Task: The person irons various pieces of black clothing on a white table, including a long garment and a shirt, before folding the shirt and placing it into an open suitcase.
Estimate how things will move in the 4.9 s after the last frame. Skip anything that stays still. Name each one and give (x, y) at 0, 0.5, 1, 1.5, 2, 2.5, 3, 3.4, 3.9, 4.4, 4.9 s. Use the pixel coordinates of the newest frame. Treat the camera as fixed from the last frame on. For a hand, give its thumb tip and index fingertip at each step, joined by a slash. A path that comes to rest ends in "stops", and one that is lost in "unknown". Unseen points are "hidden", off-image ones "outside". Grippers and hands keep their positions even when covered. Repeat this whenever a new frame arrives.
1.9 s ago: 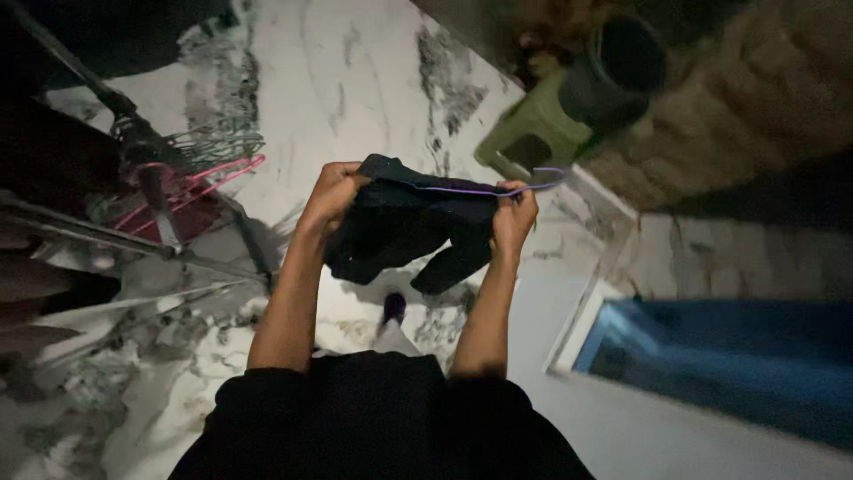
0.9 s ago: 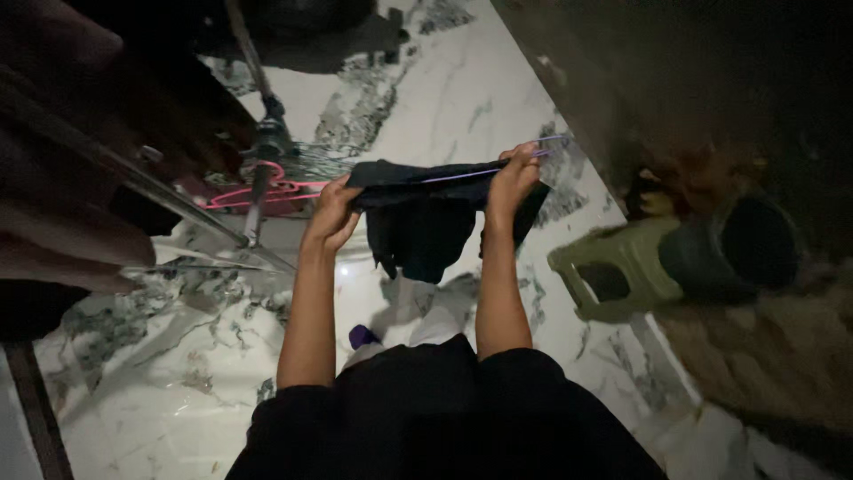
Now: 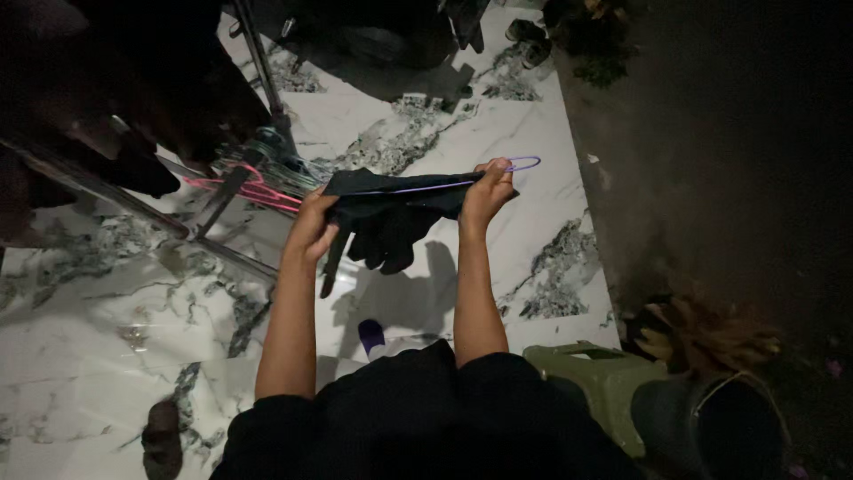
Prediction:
black shirt: (397, 213) (388, 257) (283, 390) (278, 426) (304, 358) (272, 324) (231, 337) (216, 321) (187, 300) (157, 332) (31, 479)
purple wire hanger: (437, 184) (408, 218) (299, 337) (301, 361) (283, 323) (262, 225) (317, 233) (276, 189) hidden hidden hidden
left hand: (338, 195)/(347, 180) (311, 250)/(319, 240) (218, 423)/(223, 404) (243, 454)/(245, 431) (232, 360)/(230, 346) (219, 344)/(212, 334) (197, 348)/(184, 342) (169, 345)/(149, 342) (144, 328)/(112, 329) (108, 365)/(79, 366) outside
right hand: (505, 160)/(487, 172) (477, 178)/(458, 192) (346, 258)/(340, 276) (330, 276)/(329, 297) (313, 244)/(292, 249) (327, 184)/(294, 171) (298, 197)/(297, 208) (281, 198)/(269, 199) (254, 180)/(244, 170) (180, 273)/(162, 257) (3, 383)/outside

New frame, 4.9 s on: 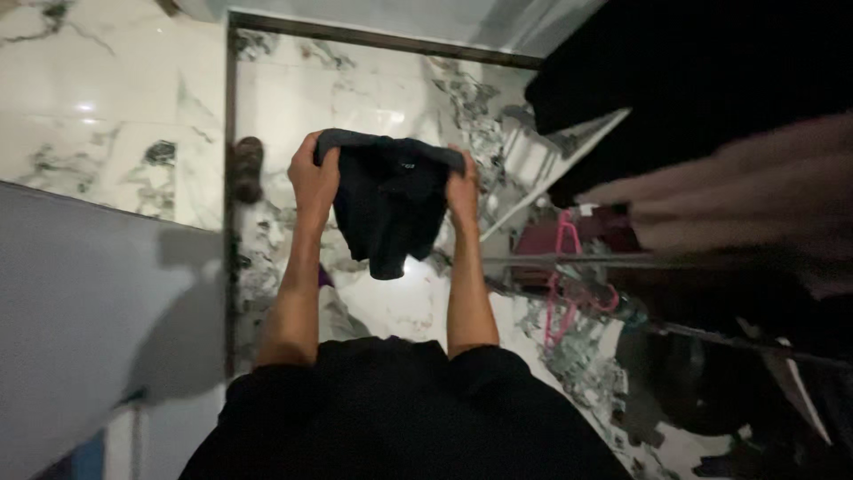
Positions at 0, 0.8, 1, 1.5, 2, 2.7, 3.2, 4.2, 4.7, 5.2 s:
black shirt: (389, 193) outside outside outside outside outside outside outside outside outside
left hand: (333, 145)/(334, 135) outside outside outside outside outside outside unknown
right hand: (454, 165)/(450, 148) outside outside outside outside outside outside outside outside outside

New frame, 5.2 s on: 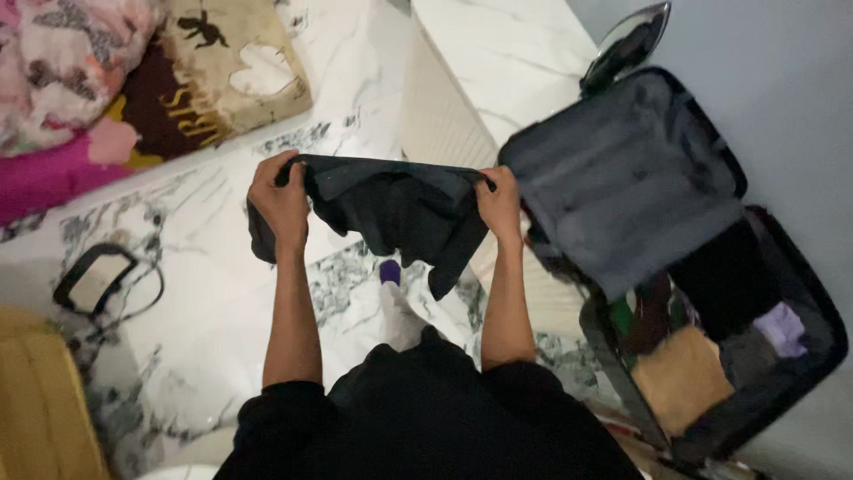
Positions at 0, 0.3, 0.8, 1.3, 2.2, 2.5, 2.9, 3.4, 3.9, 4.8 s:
black shirt: (384, 211) (379, 118) outside outside outside outside outside outside (471, 26) (473, 43)
left hand: (297, 166)/(294, 153) (283, 38)/(278, 24) outside outside outside outside outside outside outside outside
right hand: (478, 178)/(480, 173) (464, 71)/(465, 64) outside outside outside outside outside outside (506, 71)/(520, 70) (554, 19)/(555, 21)

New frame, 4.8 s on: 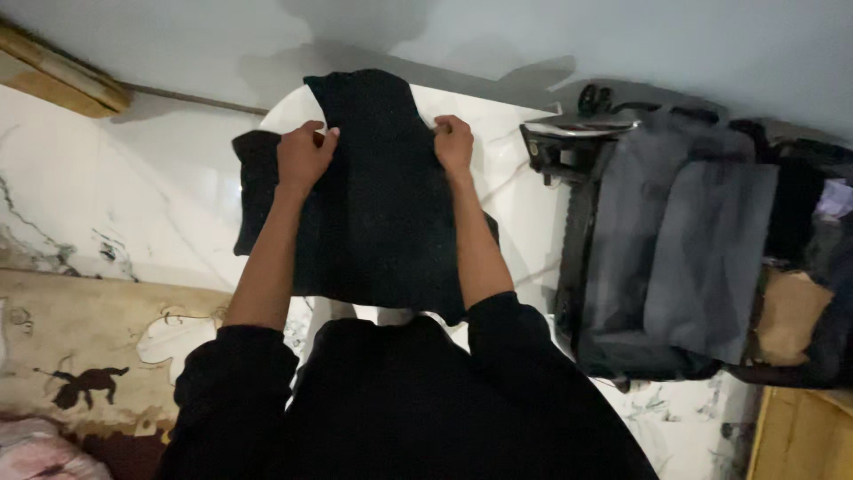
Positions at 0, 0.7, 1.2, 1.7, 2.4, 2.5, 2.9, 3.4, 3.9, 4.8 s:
black shirt: (371, 200) (384, 193) (403, 187) (389, 186) (375, 178) (380, 178) (387, 192) stops
black and silver clothes iron: (573, 145) (573, 145) (573, 145) (573, 145) (573, 145) (573, 145) (573, 145) (573, 145) (573, 145) (580, 112)
left hand: (336, 132)/(323, 127) (377, 93)/(372, 86) (416, 86)/(410, 79) (342, 102)/(336, 96) (331, 66)/(329, 61) (329, 68)/(329, 56) (347, 183)/(334, 149) (369, 209)/(351, 171) (427, 178)/(430, 146) (479, 149)/(480, 116)
right hand: (439, 123)/(437, 117) (477, 132)/(472, 140) (508, 129)/(503, 148) (493, 141)/(512, 132) (439, 137)/(461, 119) (443, 135)/(462, 117) (450, 208)/(473, 198) (474, 232)/(503, 217) (435, 182)/(457, 161) (581, 136)/(604, 137)

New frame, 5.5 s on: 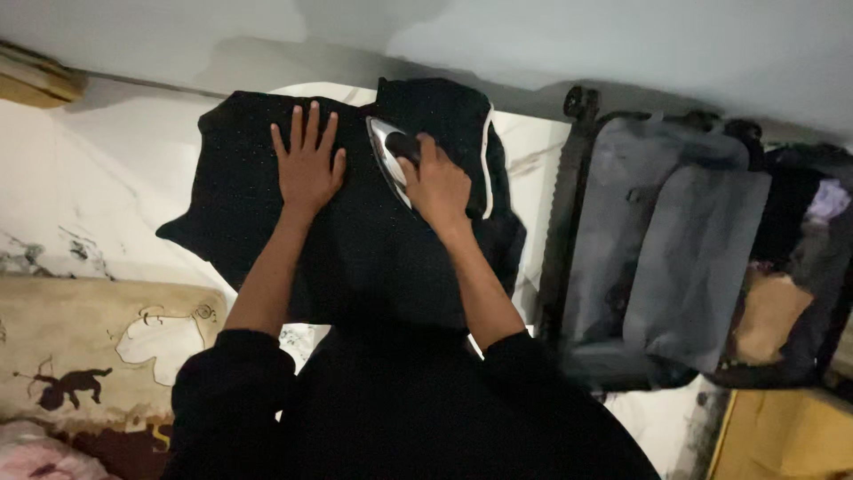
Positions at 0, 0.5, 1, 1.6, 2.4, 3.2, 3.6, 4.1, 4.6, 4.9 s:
black and silver clothes iron: (403, 163) (417, 163) (440, 164) (413, 200) (353, 174) (313, 150) (294, 148) (312, 154) (390, 156) (407, 169)
left hand: (341, 151)/(332, 115) (338, 148)/(327, 111) (340, 150)/(328, 113) (307, 178)/(293, 150) (301, 175)/(275, 144) (242, 136)/(227, 100) (245, 128)/(230, 90) (249, 129)/(228, 92) (266, 144)/(252, 119) (374, 206)/(350, 179)
right hand: (404, 159)/(422, 135) (415, 149)/(438, 136) (440, 154)/(458, 138) (407, 200)/(413, 171) (347, 172)/(352, 143) (304, 147)/(309, 118) (284, 141)/(292, 115) (307, 149)/(310, 123) (392, 151)/(404, 127) (402, 161)/(413, 135)

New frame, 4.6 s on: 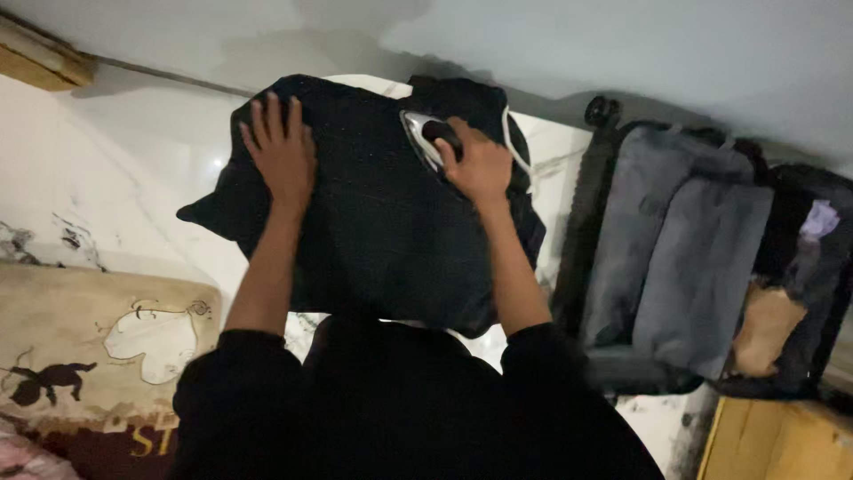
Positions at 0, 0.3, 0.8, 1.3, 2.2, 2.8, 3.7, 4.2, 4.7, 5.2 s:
black and silver clothes iron: (435, 144) (449, 159) (454, 197) (444, 268) (458, 310) (460, 297) (436, 307) (423, 296) (348, 290) (311, 246)
left hand: (307, 127)/(295, 101) (406, 195)/(385, 167) (403, 204)/(390, 178) (372, 250)/(353, 224) (369, 251)/(349, 224) (368, 252)/(348, 225) (370, 255)/(349, 228) (362, 257)/(339, 229) (299, 222)/(287, 189) (252, 186)/(220, 153)
right hand: (439, 138)/(452, 115) (445, 148)/(458, 124) (454, 197)/(456, 172) (443, 260)/(455, 236) (454, 291)/(467, 270) (459, 283)/(476, 269) (436, 304)/(445, 284) (423, 290)/(437, 272) (348, 281)/(365, 259) (307, 230)/(327, 211)

